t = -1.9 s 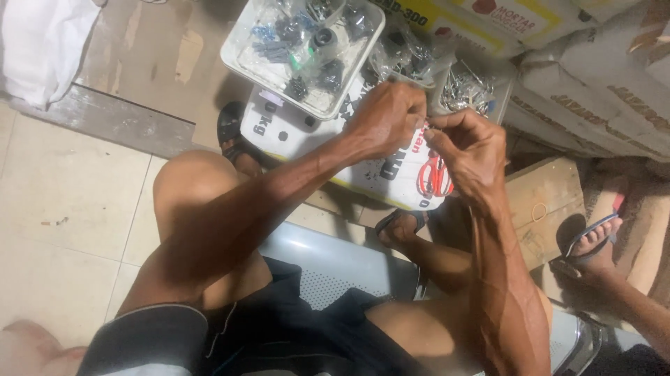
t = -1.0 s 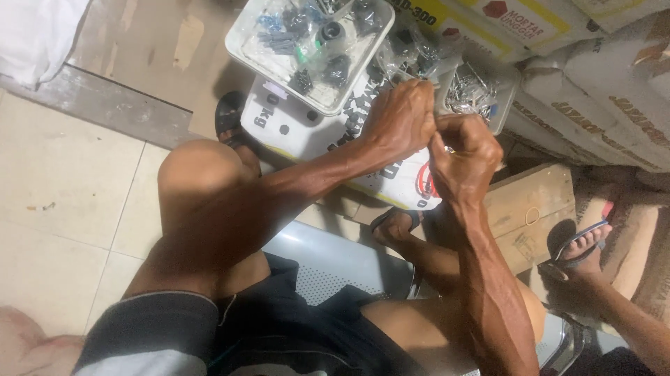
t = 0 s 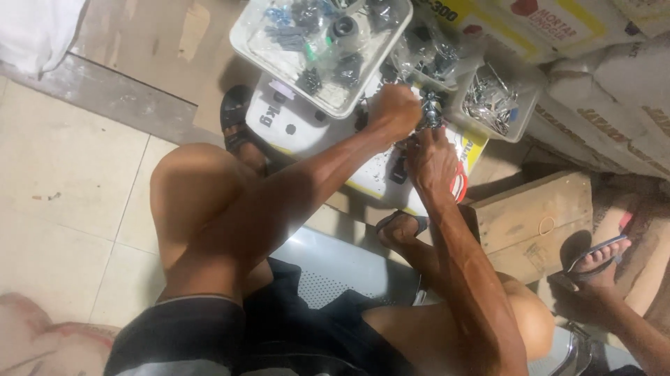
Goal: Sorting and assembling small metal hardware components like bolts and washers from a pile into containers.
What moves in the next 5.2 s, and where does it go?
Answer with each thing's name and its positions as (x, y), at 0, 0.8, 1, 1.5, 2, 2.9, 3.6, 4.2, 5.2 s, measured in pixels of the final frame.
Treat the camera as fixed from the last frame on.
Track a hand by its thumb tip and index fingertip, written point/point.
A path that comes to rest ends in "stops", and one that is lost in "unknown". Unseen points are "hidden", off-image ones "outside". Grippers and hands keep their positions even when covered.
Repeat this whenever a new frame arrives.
small metal washer: hidden (480, 125) (492, 118) (475, 126) hidden hidden hidden hidden hidden
small metal washer: hidden hidden hidden hidden hidden hidden (489, 130) (468, 134) hidden
left hand: (410, 114)/(411, 103) (465, 115)/(462, 126) (464, 97)/(465, 113) (459, 116)/(456, 127) (440, 129)/(443, 123) (409, 112)/(411, 106) (452, 110)/(455, 118) (458, 127)/(461, 135) (421, 120)/(424, 124)
right hand: (413, 145)/(418, 141) (489, 126)/(484, 119) (501, 116)/(496, 112) (482, 128)/(480, 119) (453, 141)/(460, 141) (436, 151)/(435, 146) (491, 138)/(499, 121) (474, 138)/(477, 132) (438, 155)/(438, 151)

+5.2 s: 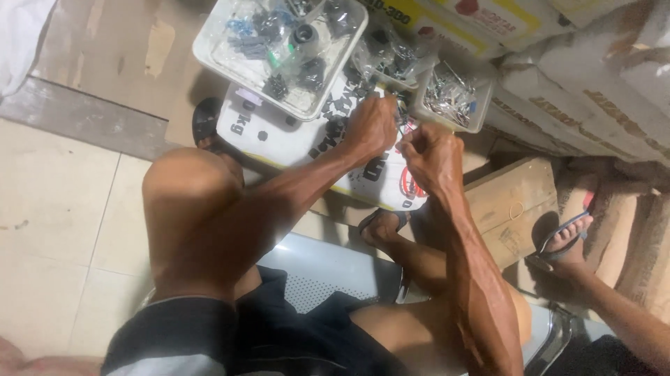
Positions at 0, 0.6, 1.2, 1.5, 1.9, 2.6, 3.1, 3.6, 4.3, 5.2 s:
small metal washer: hidden hidden hidden hidden (449, 113) (426, 120) hidden hidden hidden hidden
left hand: (387, 116)/(391, 120) (380, 91)/(383, 100) (425, 66)/(430, 74) (425, 75)/(424, 86) (422, 116)/(443, 111) (415, 117)/(414, 128) (421, 109)/(416, 115) (395, 92)/(395, 100) (424, 63)/(429, 68) (437, 96)/(435, 107)
right hand: (405, 147)/(404, 144) (410, 143)/(409, 145) (378, 117)/(376, 104) (387, 116)/(390, 100) (456, 117)/(463, 101) (430, 123)/(435, 115) (432, 116)/(440, 116) (415, 140)/(414, 143) (379, 111)/(374, 113) (471, 105)/(471, 96)

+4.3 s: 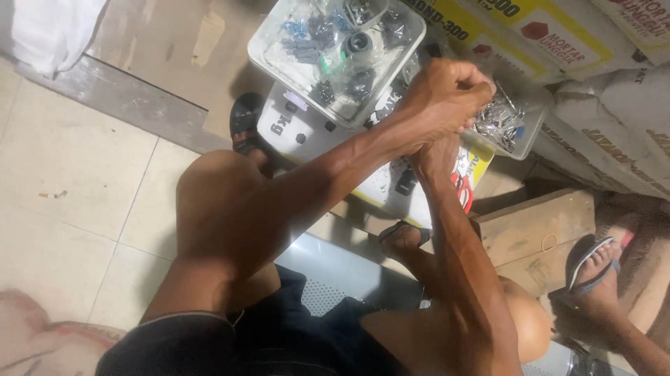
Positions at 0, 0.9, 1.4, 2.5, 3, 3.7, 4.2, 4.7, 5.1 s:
small metal washer: hidden (534, 141) (493, 145) hidden hidden hidden hidden hidden hidden
small metal washer: hidden hidden hidden hidden hidden (472, 157) (505, 141) (495, 141) hidden
left hand: (489, 94)/(492, 98) (498, 130)/(495, 141) (492, 137)/(481, 148) (442, 123)/(437, 126) (465, 112)/(462, 116) (465, 148)/(459, 144) (466, 120)/(473, 135) (502, 165)/(470, 136) (483, 127)/(482, 122)
right hand: (422, 129)/(418, 131) (540, 147)/(540, 137) (493, 145)/(506, 146) (439, 164)/(440, 158) (426, 149)/(428, 141) (478, 155)/(477, 149) (513, 141)/(514, 137) (505, 147)/(506, 141) (499, 139)/(502, 137)

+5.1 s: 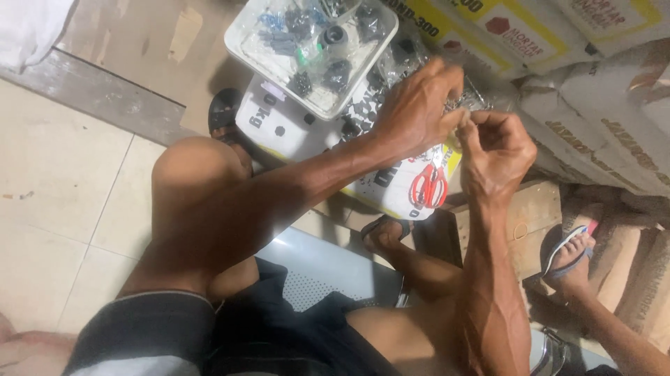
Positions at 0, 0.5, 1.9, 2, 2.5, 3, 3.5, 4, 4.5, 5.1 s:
small metal washer: hidden hidden (459, 107) (486, 114) (474, 132) (458, 120) hidden hidden hidden hidden
left hand: (453, 107)/(451, 102) (399, 115)/(397, 116) (433, 95)/(444, 104) (463, 115)/(464, 117) (459, 118)/(456, 130) (452, 103)/(451, 117) (417, 103)/(405, 125) (448, 83)/(440, 93) (437, 80)/(424, 96) (436, 91)/(435, 103)
right hand: (468, 119)/(470, 117) (421, 153)/(426, 149) (460, 108)/(466, 102) (491, 113)/(496, 110) (482, 129)/(483, 127) (453, 123)/(459, 118) (434, 151)/(427, 147) (411, 136)/(412, 146) (397, 133)/(397, 140) (411, 128)/(407, 131)

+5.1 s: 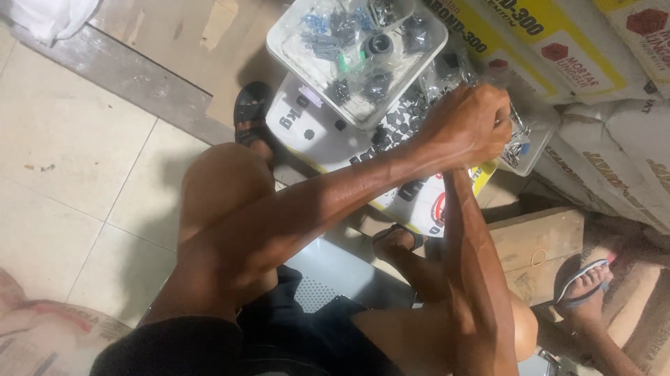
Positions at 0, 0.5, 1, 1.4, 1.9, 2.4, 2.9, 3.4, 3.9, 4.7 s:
small metal washer: hidden (499, 142) (541, 148) (504, 143) (483, 159) hidden hidden hidden hidden hidden
small metal washer: hidden hidden hidden hidden hidden hidden hidden (528, 172) (516, 156) hidden
left hand: (496, 124)/(494, 137) (489, 135)/(492, 132) (491, 131)/(496, 145) (485, 136)/(479, 152) (460, 121)/(466, 123) (493, 131)/(491, 137) (501, 128)/(493, 142) (501, 153)/(499, 168) (497, 143)/(492, 160) (500, 131)/(501, 143)
right hand: (449, 149)/(446, 152) (511, 150)/(504, 147) (542, 149)/(552, 140) (501, 148)/(508, 141) (487, 163)/(486, 163) (443, 174)/(452, 172) (461, 161)/(468, 152) (531, 177)/(535, 169) (514, 154)/(520, 161) (460, 171)/(466, 166)

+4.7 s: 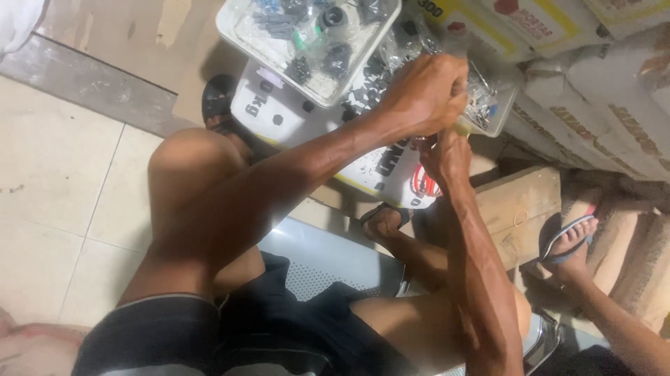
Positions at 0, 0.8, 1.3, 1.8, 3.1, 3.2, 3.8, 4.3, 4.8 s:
small metal washer: hidden hidden (482, 126) (459, 118) hidden hidden hidden hidden hidden
small metal washer: hidden hidden hidden hidden hidden hidden hidden (491, 111) (464, 117)
left hand: (453, 89)/(455, 100) (449, 83)/(452, 96) (452, 122)/(456, 127) (433, 113)/(430, 122) (439, 95)/(438, 101) (441, 88)/(441, 100) (443, 102)/(435, 112) (457, 99)/(454, 111) (452, 110)/(457, 117)
right hand: (427, 139)/(432, 133) (405, 116)/(403, 121) (493, 125)/(489, 115) (464, 128)/(463, 118) (416, 135)/(421, 139) (417, 134)/(422, 136) (426, 120)/(429, 112) (499, 113)/(493, 103) (466, 123)/(466, 113)

